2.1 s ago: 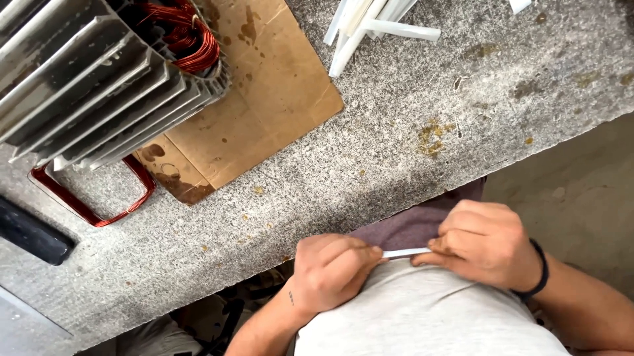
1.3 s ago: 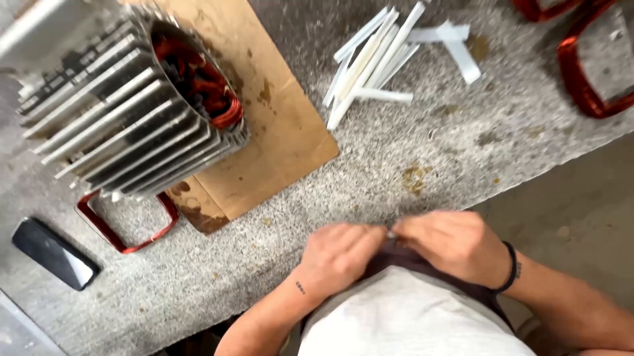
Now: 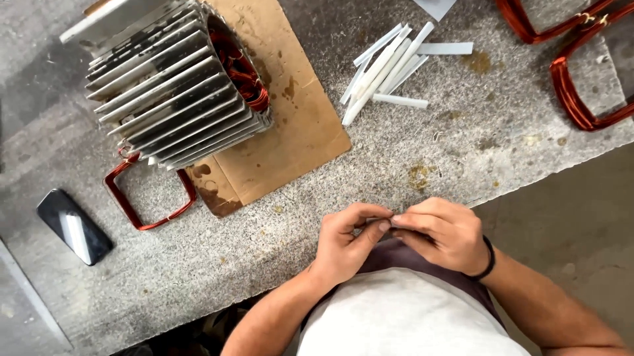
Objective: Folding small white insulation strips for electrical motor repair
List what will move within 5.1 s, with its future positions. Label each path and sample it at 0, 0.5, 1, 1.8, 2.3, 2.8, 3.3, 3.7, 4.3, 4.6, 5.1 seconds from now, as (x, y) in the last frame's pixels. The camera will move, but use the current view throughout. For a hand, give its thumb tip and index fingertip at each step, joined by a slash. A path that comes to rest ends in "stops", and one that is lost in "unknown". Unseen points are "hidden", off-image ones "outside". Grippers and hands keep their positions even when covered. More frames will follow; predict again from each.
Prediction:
small white insulation strip: (390, 222) (385, 224) (387, 247) (378, 246) (392, 262) (394, 218) (375, 218) (371, 220) (380, 239) (392, 241) (390, 225)
left hand: (385, 223)/(391, 213) (380, 230)/(382, 223) (379, 250)/(373, 251) (376, 260)/(371, 254) (379, 275)/(363, 278) (395, 246)/(376, 248) (377, 234)/(379, 220) (373, 231)/(374, 224) (373, 253)/(374, 253) (377, 255)/(379, 252) (375, 249)/(369, 245)
right hand: (396, 229)/(396, 221) (389, 224)/(389, 218) (401, 252)/(406, 250) (387, 259)/(384, 242) (399, 276)/(412, 261) (392, 229)/(391, 232) (388, 232)/(383, 221) (385, 228)/(383, 222) (398, 255)/(398, 249) (410, 257)/(414, 251) (399, 255)/(408, 221)

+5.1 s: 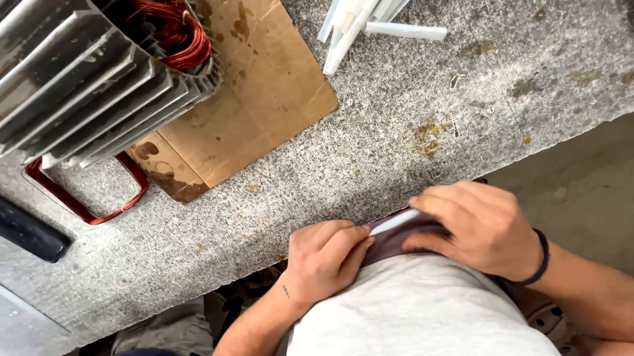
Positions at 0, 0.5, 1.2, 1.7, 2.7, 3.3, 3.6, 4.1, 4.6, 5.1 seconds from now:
small white insulation strip: (392, 222) (384, 226) (412, 2) (428, 17) stops
small white insulation strip: hidden hidden outside (497, 145) (399, 201) (400, 214) (404, 239) (388, 225) (388, 236) (403, 237)
left hand: (372, 237)/(365, 232) (379, 232)/(378, 218) (391, 43)/(379, 36) (405, 162)/(414, 141) (398, 212)/(394, 194) (389, 211)/(393, 213) (383, 243)/(382, 242) (378, 229)/(375, 226) (373, 241)/(381, 237) (386, 240)/(367, 238)
right hand: (401, 243)/(413, 201) (400, 234)/(393, 223) (468, 43)/outside (504, 177)/(510, 152) (409, 200)/(411, 192) (411, 213)/(411, 210) (419, 235)/(435, 237) (408, 232)/(396, 220) (401, 240)/(396, 230) (410, 254)/(451, 234)

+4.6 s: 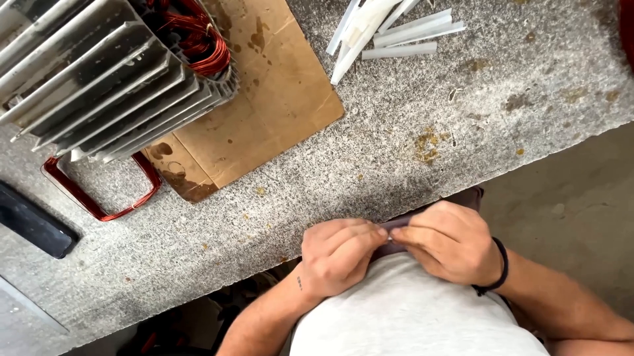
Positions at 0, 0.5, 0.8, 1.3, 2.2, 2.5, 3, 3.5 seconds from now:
small white insulation strip: (389, 236) (403, 238) (402, 220) (401, 219) (390, 206) (389, 217) (399, 222) (382, 218)
left hand: (375, 241)/(382, 238) (387, 240)/(369, 239) (393, 229)/(388, 219) (381, 225)/(385, 217) (385, 205)/(387, 203) (381, 216)/(384, 219) (376, 222)/(373, 227) (378, 223)/(375, 217)
right hand: (401, 241)/(397, 232) (409, 256)/(449, 238) (404, 222)/(402, 216) (398, 225)/(395, 209) (400, 203)/(396, 204) (397, 215)/(396, 216) (412, 215)/(439, 225) (397, 223)/(393, 210)

